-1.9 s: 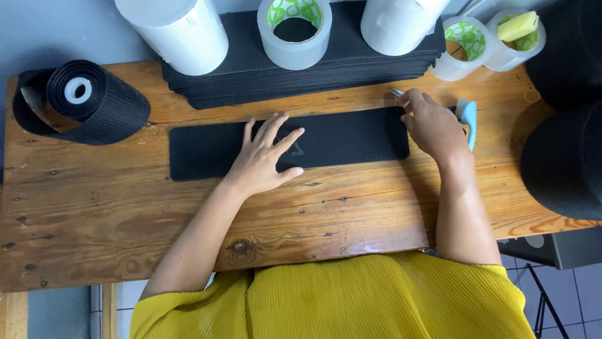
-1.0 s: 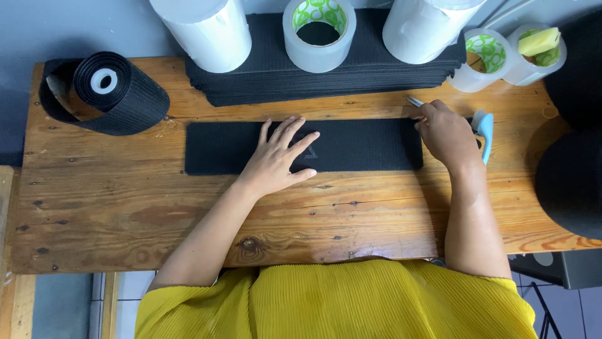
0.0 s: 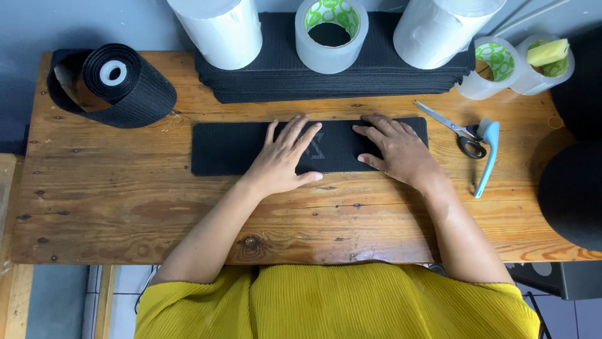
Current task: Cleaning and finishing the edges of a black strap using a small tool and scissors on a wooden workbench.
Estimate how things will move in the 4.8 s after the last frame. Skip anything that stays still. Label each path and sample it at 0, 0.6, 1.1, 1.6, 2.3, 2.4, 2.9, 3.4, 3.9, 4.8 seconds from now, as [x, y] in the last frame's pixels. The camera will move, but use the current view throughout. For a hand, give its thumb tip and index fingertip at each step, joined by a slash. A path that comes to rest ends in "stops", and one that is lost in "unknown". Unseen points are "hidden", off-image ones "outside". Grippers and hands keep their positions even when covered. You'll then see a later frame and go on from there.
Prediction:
black strap with logo: [310, 147] [310, 147] [310, 147] [312, 147] [315, 142] [316, 142] [322, 138] [329, 132] [326, 131] [312, 135]
left hand: [322, 175]/[320, 125] [266, 144]/[272, 120] [265, 145]/[272, 122] [264, 144]/[269, 121] [261, 147]/[266, 135] [261, 149]/[265, 137] [225, 148]/[221, 139] [225, 143]/[214, 127] [221, 137]/[207, 141] [203, 134]/[194, 130]
right hand: [360, 158]/[359, 131] [364, 156]/[358, 131] [366, 157]/[361, 131] [367, 160]/[364, 119] [387, 143]/[392, 132] [386, 142]/[392, 132] [395, 135]/[400, 126] [401, 134]/[407, 123] [407, 135]/[413, 119] [426, 129]/[427, 122]

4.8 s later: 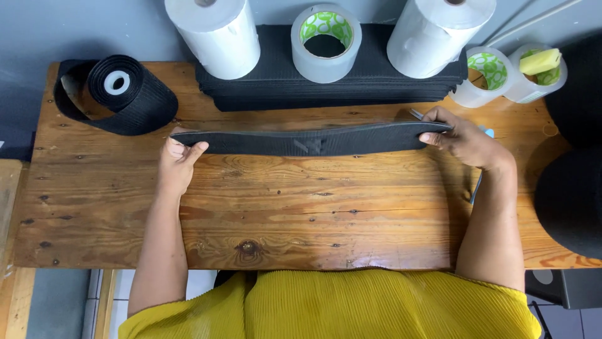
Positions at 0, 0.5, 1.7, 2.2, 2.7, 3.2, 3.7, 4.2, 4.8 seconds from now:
black strap with logo: [310, 143] [317, 134] [326, 129] [319, 124] [318, 124] [316, 125] [317, 124] [318, 132] [319, 129]
left hand: [205, 142]/[196, 138] [209, 145]/[200, 139] [221, 138]/[212, 136] [211, 135]/[200, 142] [210, 134]/[197, 144] [208, 133]/[199, 141] [202, 139]/[197, 134] [202, 152]/[192, 150] [208, 148]/[197, 152]
right hand: [423, 137]/[423, 131] [430, 130]/[434, 122] [436, 136]/[443, 134] [435, 129]/[444, 125] [431, 127]/[436, 120] [430, 129]/[435, 126] [436, 136]/[432, 127] [438, 139]/[427, 129] [435, 130]/[451, 133]

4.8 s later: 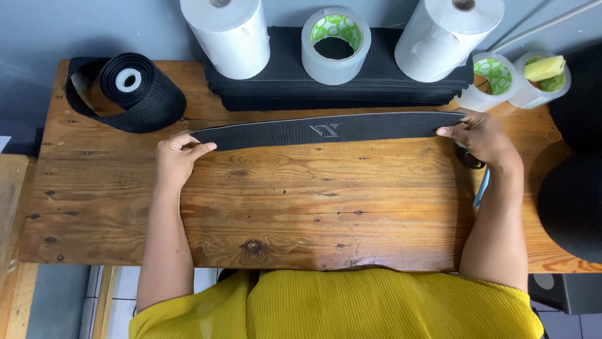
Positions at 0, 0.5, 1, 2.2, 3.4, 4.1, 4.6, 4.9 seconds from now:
black strap with logo: [325, 129] [323, 130] [318, 140] [322, 131] [323, 137] [321, 127] [321, 133] [320, 133]
left hand: [215, 145]/[204, 150] [212, 143]/[202, 134] [210, 151]/[203, 140] [208, 151]/[191, 153] [206, 136]/[201, 143] [204, 137]/[203, 139] [201, 151]/[191, 122] [286, 156]/[271, 101]
right hand: [439, 132]/[456, 136] [437, 142]/[449, 144] [431, 147]/[427, 137] [442, 135]/[456, 137] [443, 133]/[447, 134] [439, 130]/[444, 130] stops

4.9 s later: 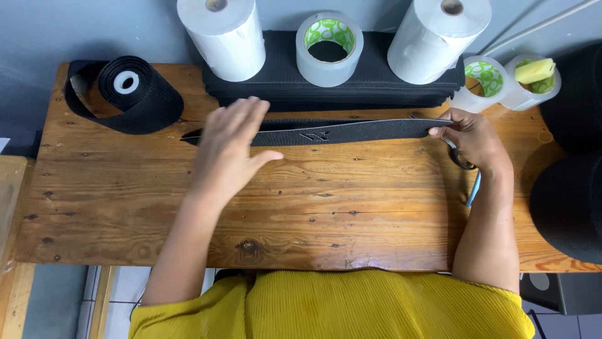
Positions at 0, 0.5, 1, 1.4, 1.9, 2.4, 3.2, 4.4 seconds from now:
left hand: [280, 156]/[266, 102] [293, 133]/[288, 121] [295, 131]/[292, 125] [298, 131]/[295, 124] [298, 129]/[300, 127] [296, 132]/[298, 128] [231, 133]/[232, 126] [203, 137]/[199, 128]
right hand: [433, 132]/[438, 132] [432, 131]/[438, 132] [433, 130]/[439, 130] [428, 130]/[423, 122] [378, 136]/[378, 113] [360, 133]/[360, 130] [364, 125]/[368, 127] [364, 130]/[369, 131]

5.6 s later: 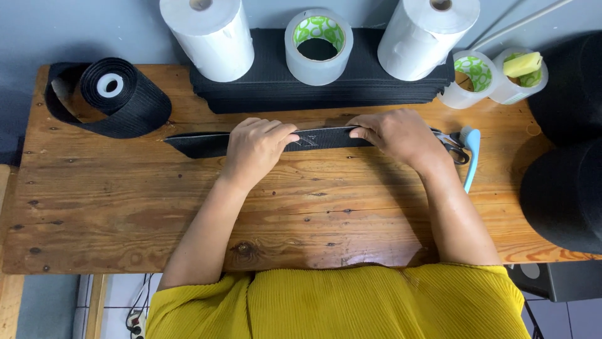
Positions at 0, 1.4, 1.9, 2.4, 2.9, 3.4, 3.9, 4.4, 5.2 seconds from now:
black strap with logo: [304, 139] [267, 132] [259, 136] stops
left hand: [295, 136]/[293, 132] [268, 126]/[263, 122] [258, 130]/[255, 127] stops
right hand: [350, 131]/[353, 128] [381, 141]/[381, 138] [371, 137]/[366, 133] [375, 138]/[379, 145] [375, 139]/[388, 149] [376, 138]/[382, 146] [376, 139]/[376, 143] [376, 138]/[373, 141] [379, 138]/[377, 144]

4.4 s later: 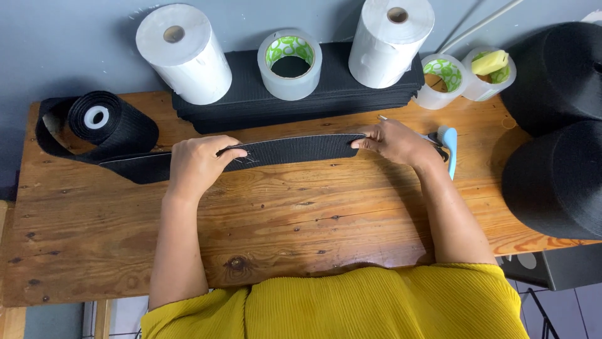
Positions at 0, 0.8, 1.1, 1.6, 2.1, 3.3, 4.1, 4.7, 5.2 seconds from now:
black strap with logo: [243, 155] [243, 157] [235, 159] [219, 167] [217, 154] [225, 166] [225, 168] [226, 166] [242, 164]
left hand: [242, 147]/[241, 144] [242, 150]/[239, 147] [234, 152]/[233, 150] [299, 158]/[298, 145] [306, 148]/[309, 143] [320, 149]/[315, 153] [321, 151]/[321, 149] [321, 151]/[319, 150] [300, 154]/[304, 147]
right hand: [356, 145]/[354, 147] [359, 145]/[359, 150] [354, 147]/[352, 151] [337, 154]/[343, 161] [332, 162]/[336, 164] [333, 150]/[334, 144] [336, 150]/[339, 145] [339, 148]/[338, 143] [356, 140]/[354, 134]

